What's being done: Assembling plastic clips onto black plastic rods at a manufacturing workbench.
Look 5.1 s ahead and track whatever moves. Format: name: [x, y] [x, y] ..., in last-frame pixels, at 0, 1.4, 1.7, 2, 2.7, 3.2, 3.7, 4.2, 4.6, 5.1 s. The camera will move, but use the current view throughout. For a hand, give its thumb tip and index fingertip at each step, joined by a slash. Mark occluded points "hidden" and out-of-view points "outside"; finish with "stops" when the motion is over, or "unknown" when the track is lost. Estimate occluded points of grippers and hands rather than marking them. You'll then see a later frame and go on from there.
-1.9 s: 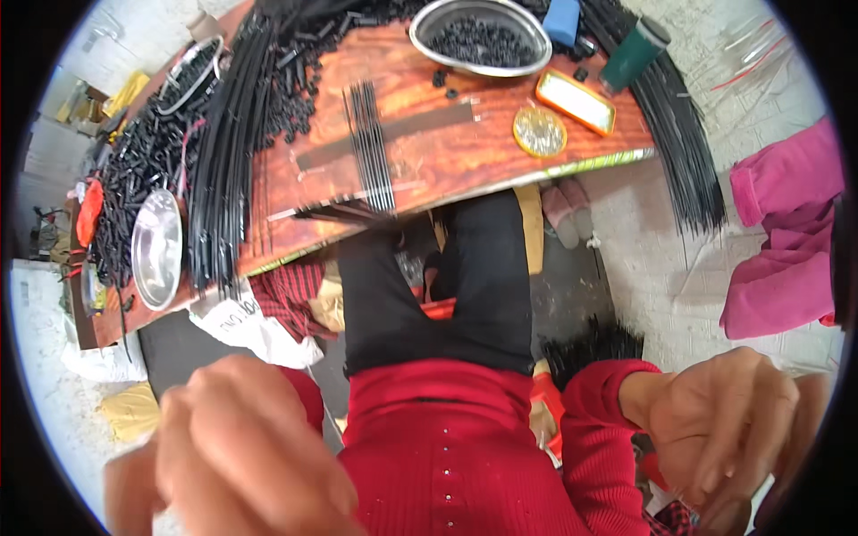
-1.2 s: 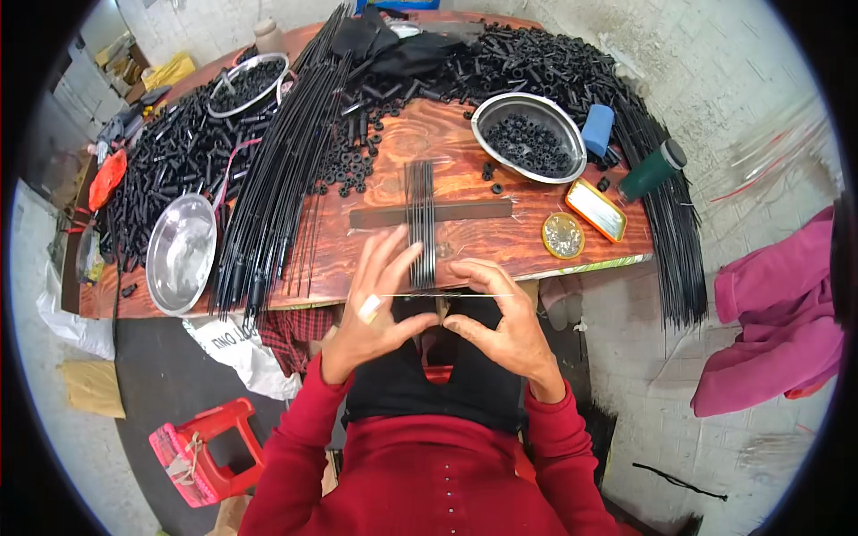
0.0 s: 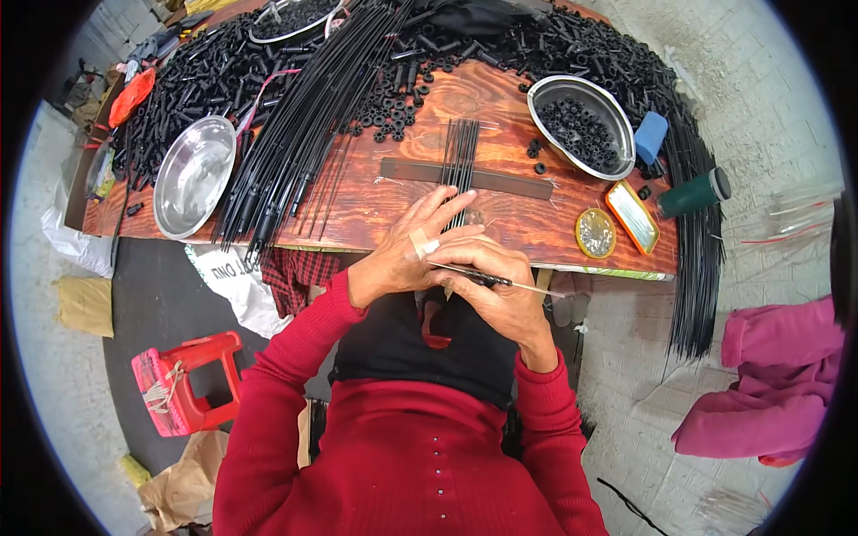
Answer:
bundle of black rods threaded on wires: [453, 234] [459, 230] [464, 226] [463, 219] [464, 217] [463, 215] [461, 215] [458, 231] [457, 226] [449, 259]
left hand: [453, 273]/[481, 230] [451, 287]/[470, 197] [463, 256]/[470, 221] [455, 234]/[460, 212] [453, 221]/[462, 203] [454, 220]/[456, 206] [464, 264]/[464, 240] [457, 269]/[473, 233] [452, 266]/[486, 228] [444, 313]/[476, 271]
right hand: [441, 283]/[437, 260] [442, 258]/[438, 239] [442, 251]/[441, 226] [455, 244]/[467, 206] [486, 209]/[469, 186] [489, 208]/[468, 187] [462, 225]/[452, 204] [451, 259]/[444, 243] [449, 264]/[441, 252] [438, 311]/[432, 296]

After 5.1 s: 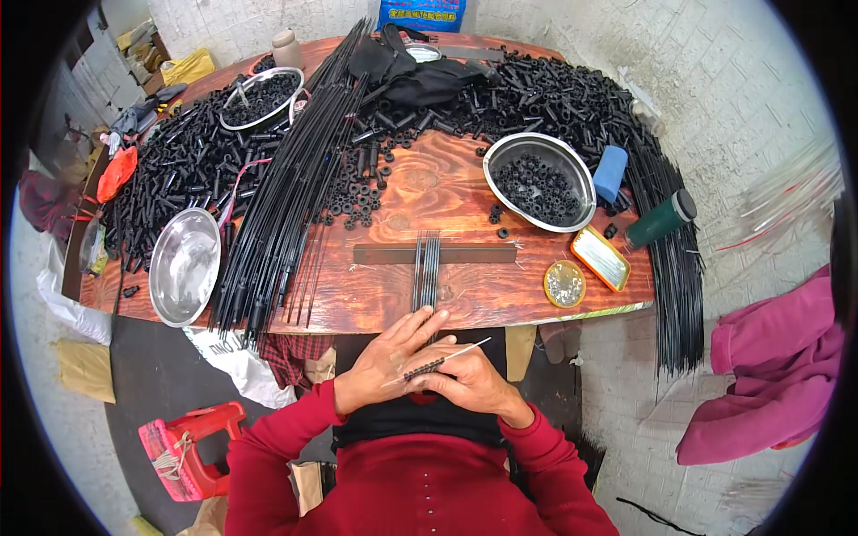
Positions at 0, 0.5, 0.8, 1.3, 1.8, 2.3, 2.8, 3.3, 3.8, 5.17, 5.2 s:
bundle of black rods threaded on wires: [425, 335] [423, 340] [423, 339] [424, 339] [440, 333] [486, 226] [484, 174] [516, 229] [467, 308] [382, 255] [377, 249]
left hand: [430, 379]/[454, 340] [428, 380]/[448, 347] [431, 379]/[450, 343] [433, 376]/[448, 348] [428, 393]/[450, 322] [435, 313]/[465, 250] [469, 251]/[478, 199] [503, 276]/[520, 267] [483, 309]/[499, 309] [396, 251]/[413, 224] [389, 246]/[408, 222]
right hand: [421, 383]/[413, 370] [415, 385]/[409, 369] [413, 383]/[406, 362] [417, 386]/[414, 369] [433, 363]/[425, 352] [484, 194]/[463, 197] [503, 89]/[481, 95] [589, 72]/[559, 75] [569, 272]/[569, 269] [415, 329]/[409, 343] [408, 327]/[403, 341]

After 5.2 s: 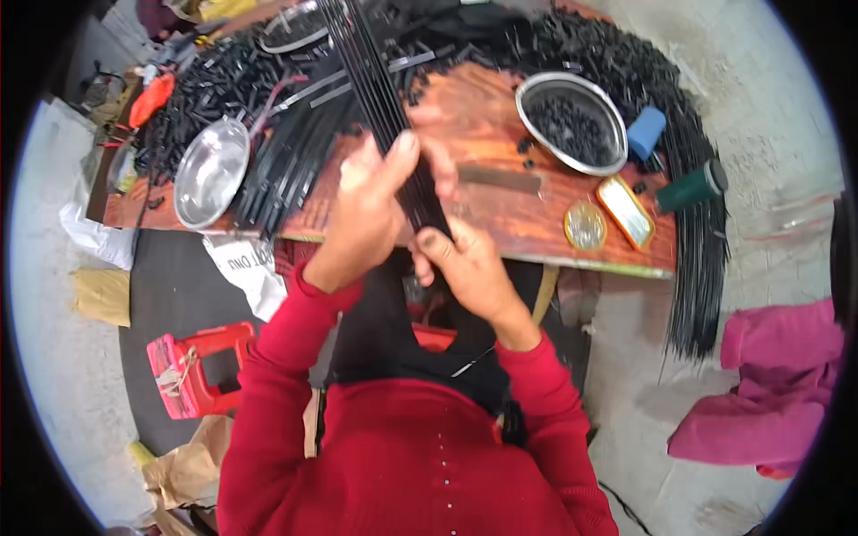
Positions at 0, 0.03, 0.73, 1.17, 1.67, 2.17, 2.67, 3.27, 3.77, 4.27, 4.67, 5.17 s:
bundle of black rods threaded on wires: [399, 154] [395, 148] [436, 231] [430, 250] [437, 245] [437, 255] [452, 245] [455, 255] [460, 253] [442, 254] [451, 267] [463, 263]
left hand: [411, 145]/[433, 128] [404, 139]/[428, 125] [452, 242]/[460, 242] [445, 268]/[453, 268] [449, 269]/[454, 269] [451, 268]/[459, 266] [462, 254]/[470, 258] [465, 259]/[474, 262] [469, 261]/[478, 262] [449, 271]/[461, 275] [448, 298]/[460, 278] [469, 236]/[495, 196]
right hand: [424, 234]/[417, 251] [417, 232]/[411, 248] [429, 289]/[424, 283] [424, 306]/[421, 302] [344, 262]/[349, 246] [338, 294]/[338, 283] [363, 334]/[360, 324] [351, 370]/[358, 363] [333, 348]/[324, 332] [457, 306]/[459, 292] [438, 260]/[426, 268] [440, 263]/[423, 263]

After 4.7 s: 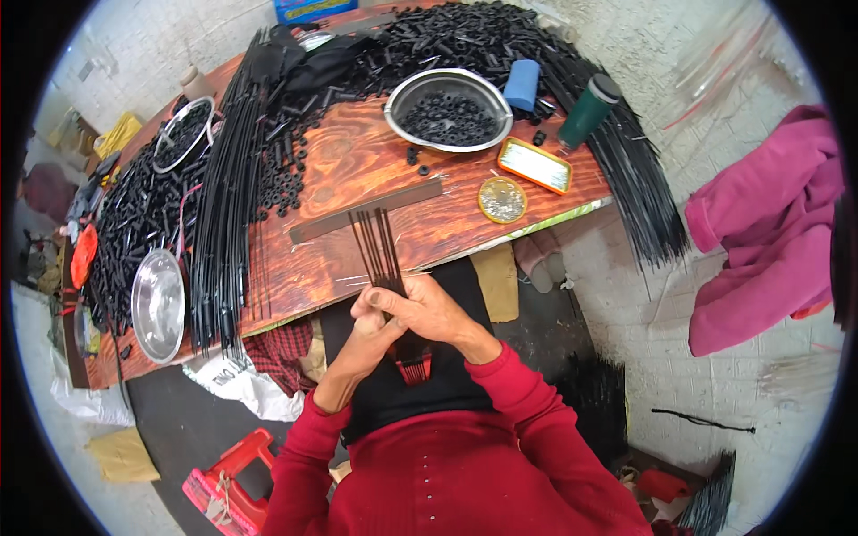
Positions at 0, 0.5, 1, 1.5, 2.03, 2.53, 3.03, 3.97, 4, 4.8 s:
bundle of black rods threaded on wires: [391, 295] [392, 287] [423, 372] [429, 411] [425, 411] [426, 410] [427, 412] [429, 406] [429, 407] [446, 407]
left hand: [404, 323]/[408, 300] [380, 262]/[393, 214] [444, 479]/[503, 424] [327, 321]/[329, 301] [371, 305]/[375, 296] [374, 305]/[378, 296] [372, 309]/[376, 295] [371, 307]/[376, 294] [372, 307]/[377, 295] [401, 184]/[400, 173]
right hand: [372, 294]/[367, 306] [374, 296]/[362, 303] [395, 298]/[379, 312] [395, 325]/[380, 335] [406, 308]/[407, 278] [397, 313]/[388, 300] [395, 315]/[396, 315] [387, 326]/[384, 318] [388, 326]/[385, 319] [411, 320]/[409, 318]

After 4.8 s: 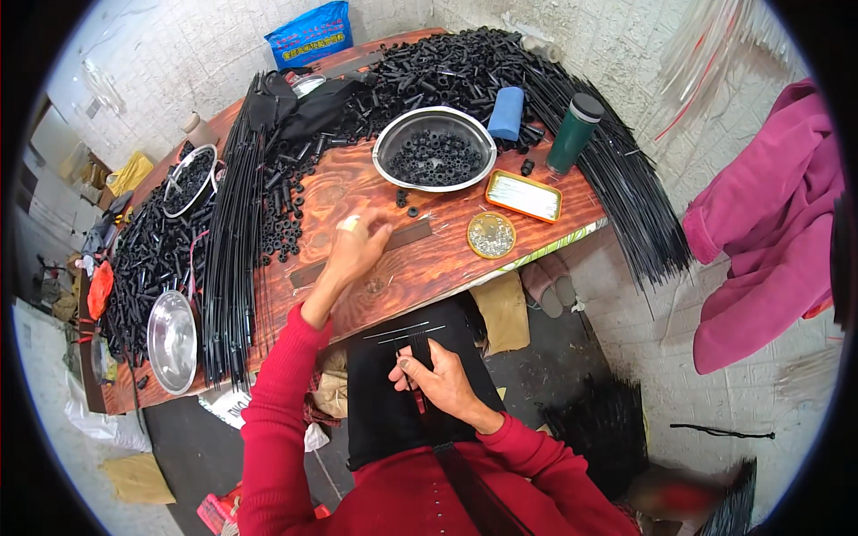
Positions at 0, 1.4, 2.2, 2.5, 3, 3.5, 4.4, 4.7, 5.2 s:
bundle of black rods threaded on wires: [441, 440] [437, 437] [440, 435] [441, 431] [439, 433] [443, 435] [451, 432] [452, 426] [455, 425]
small black plastic ring: [413, 212] [387, 264] hidden hidden hidden hidden hidden hidden hidden
pair of black plastic rings: [401, 197] [401, 197] [401, 197] [403, 199] [352, 196] [303, 195] hidden hidden hidden
left hand: [390, 227]/[388, 217] [375, 260]/[389, 249] [374, 204]/[375, 195] [398, 206]/[399, 191] [405, 203]/[407, 191] [304, 197]/[310, 176] [503, 198]/[513, 188] [512, 204]/[518, 191] [513, 204]/[518, 195]
right hand: [404, 358]/[402, 356] [408, 360]/[406, 358] [412, 359]/[409, 356] [415, 354]/[412, 352] [418, 353]/[415, 352] [412, 353]/[409, 353] [423, 351]/[420, 350] [425, 350]/[421, 349] [436, 346]/[433, 344]

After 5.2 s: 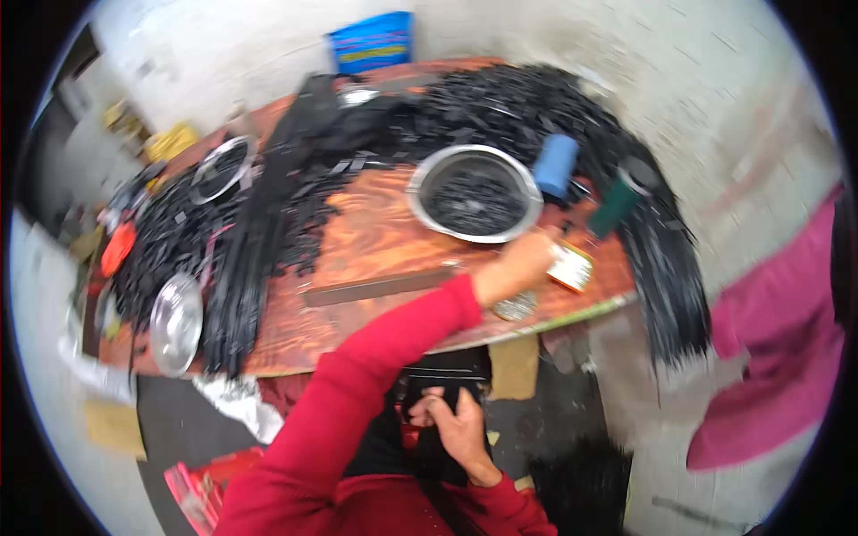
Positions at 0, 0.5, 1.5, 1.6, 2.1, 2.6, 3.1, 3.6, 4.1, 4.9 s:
bundle of black rods threaded on wires: [432, 476] [424, 479] [422, 481] [421, 479] [426, 460] [435, 435] [443, 407] [435, 421] stops
handful of black plastic tubes: hidden hidden hidden hidden hidden hidden [477, 148] [386, 168] [473, 153] [370, 212]
left hand: [541, 262]/[547, 254] [464, 275]/[477, 270] [426, 284]/[438, 281] [426, 284]/[437, 280] [405, 196]/[407, 190] [418, 161]/[422, 161] [479, 161]/[484, 146] [387, 173]/[389, 165] [472, 163]/[480, 152] [359, 210]/[374, 196]
right hand: [431, 397]/[429, 394] [424, 399]/[423, 397] [423, 400]/[420, 399] [423, 399]/[419, 397] [427, 390]/[425, 389] [440, 383]/[438, 383] [439, 371]/[438, 369] [434, 375]/[431, 375] [435, 372]/[435, 373] [426, 376]/[425, 376]

